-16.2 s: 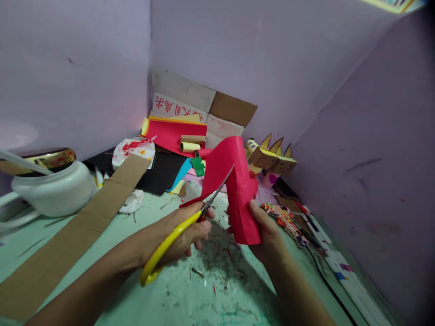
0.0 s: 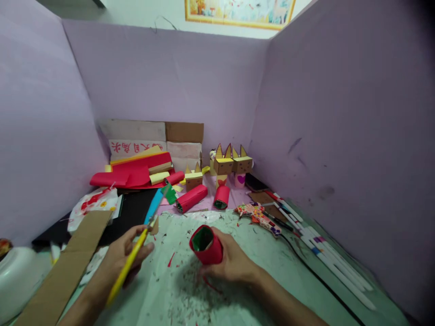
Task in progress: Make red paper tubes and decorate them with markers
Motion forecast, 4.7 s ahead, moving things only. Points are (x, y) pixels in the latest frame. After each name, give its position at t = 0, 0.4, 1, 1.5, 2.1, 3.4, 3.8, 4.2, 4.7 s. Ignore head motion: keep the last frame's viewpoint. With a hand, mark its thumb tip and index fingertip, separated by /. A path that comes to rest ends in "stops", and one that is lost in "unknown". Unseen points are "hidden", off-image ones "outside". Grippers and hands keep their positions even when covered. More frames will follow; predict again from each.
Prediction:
scissors with red and yellow handles: (142, 239) (143, 247) (162, 259) (156, 250) (153, 246) stops
red paper tube with green lining: (207, 245) (213, 243) (215, 241) (213, 251) (202, 255) (194, 259) stops
colorful patterned hot glue gun: (258, 216) (258, 216) (258, 216) (258, 216) (258, 216) (238, 246) (222, 255) (221, 260) (223, 262)
left hand: (154, 243)/(153, 236) (157, 242)/(156, 230) (165, 256)/(170, 236) (157, 248)/(159, 233) (193, 274)/(192, 238) (198, 267)/(197, 249) (195, 271)/(199, 251) stops
right hand: (199, 275)/(201, 248) (209, 261)/(207, 244) (209, 259)/(209, 245) (203, 268)/(202, 250) (182, 297)/(191, 234) (246, 268)/(244, 271) (237, 279)/(223, 258) (234, 283)/(227, 278) (236, 287)/(228, 275)

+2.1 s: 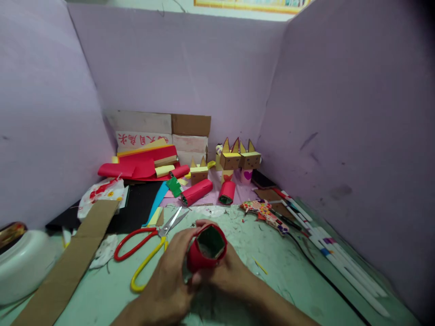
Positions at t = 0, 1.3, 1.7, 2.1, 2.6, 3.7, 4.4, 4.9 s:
red paper tube with green lining: (207, 249) (199, 252) (197, 253) (199, 252) stops
colorful patterned hot glue gun: (265, 214) (248, 243) (231, 250) (229, 255) (230, 257) (256, 260) (255, 262) (265, 250)
left hand: (198, 266)/(198, 232) (203, 259)/(202, 242) stops
right hand: (187, 288)/(197, 227) (256, 266)/(252, 268) (245, 276)/(230, 254) (241, 279)/(234, 273) (243, 283)/(234, 270) (271, 285)/(259, 262) (268, 286)/(259, 279) (269, 271)/(260, 260)

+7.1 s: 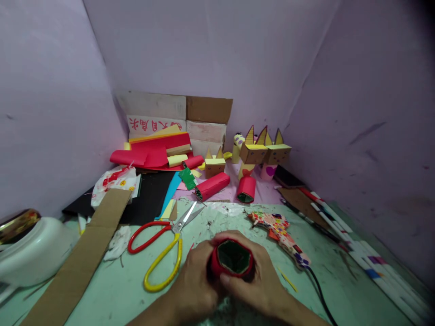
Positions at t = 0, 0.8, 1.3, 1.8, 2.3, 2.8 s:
red paper tube with green lining: (232, 260) (223, 252) (226, 247) (226, 259) (221, 270) (236, 292)
left hand: (230, 283)/(231, 257) (234, 277)/(224, 251) (230, 263)/(222, 228) (224, 276)/(228, 241) (224, 284)/(227, 247) (230, 308)/(239, 266)
right hand: (224, 278)/(213, 245) (220, 305)/(216, 228) (230, 272)/(218, 233) (221, 284)/(215, 238) (269, 240)/(265, 220) (270, 238)/(294, 251)

